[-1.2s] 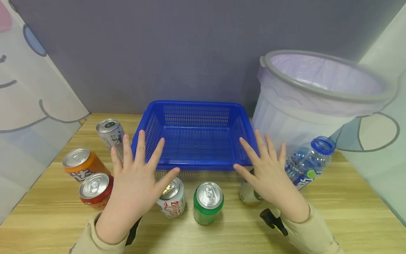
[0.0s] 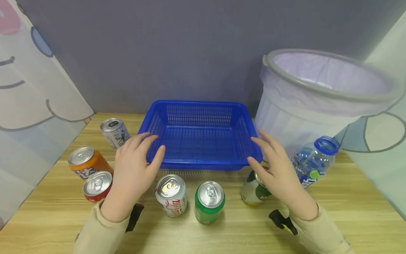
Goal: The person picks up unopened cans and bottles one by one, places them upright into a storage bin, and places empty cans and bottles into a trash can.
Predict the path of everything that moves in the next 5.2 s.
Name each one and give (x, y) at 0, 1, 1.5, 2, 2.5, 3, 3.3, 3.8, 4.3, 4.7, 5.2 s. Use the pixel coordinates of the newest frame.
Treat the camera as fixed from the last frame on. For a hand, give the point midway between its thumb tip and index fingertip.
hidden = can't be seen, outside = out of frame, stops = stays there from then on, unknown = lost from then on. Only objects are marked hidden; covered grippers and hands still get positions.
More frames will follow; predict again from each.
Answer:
left hand: (157, 143) (162, 150) stops
right hand: (252, 150) (262, 162) (262, 162) (257, 171) (257, 183) (256, 187) (255, 187) (254, 189) (252, 188) stops

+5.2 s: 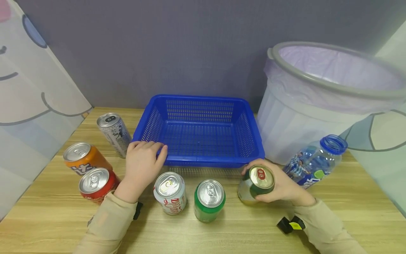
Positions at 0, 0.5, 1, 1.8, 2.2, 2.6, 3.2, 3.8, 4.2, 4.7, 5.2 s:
dark green and silver can with gold top: (256, 186) (256, 185) (253, 188) (254, 190) (257, 187) (254, 183) (252, 176) (251, 163) (249, 153) (241, 128) (232, 114)
right hand: (252, 187) (252, 186) (248, 191) (249, 191) (251, 186) (248, 181) (246, 171) (246, 158) (244, 145) (237, 115) (226, 97)

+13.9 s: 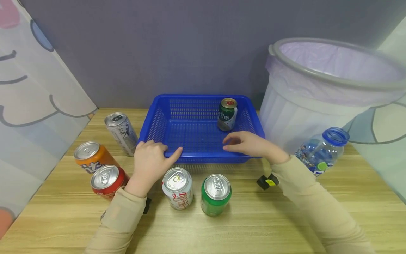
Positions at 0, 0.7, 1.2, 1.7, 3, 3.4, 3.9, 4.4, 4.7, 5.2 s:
right hand: (224, 147) (226, 148) (226, 155) (226, 160) (221, 187) (220, 192) (214, 196) (210, 198) (210, 198) (208, 201)

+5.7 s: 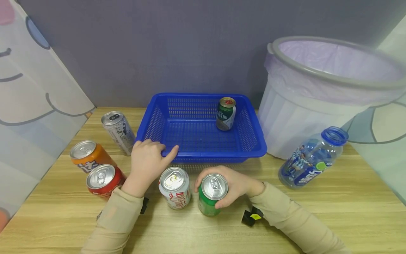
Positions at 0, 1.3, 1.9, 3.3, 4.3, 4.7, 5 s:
bright green Sprite can: (213, 195) (214, 194) (216, 191) (231, 172) (239, 162) (241, 161) (242, 159)
right hand: (204, 201) (205, 199) (208, 195) (226, 171) (238, 156) (241, 154) (242, 150)

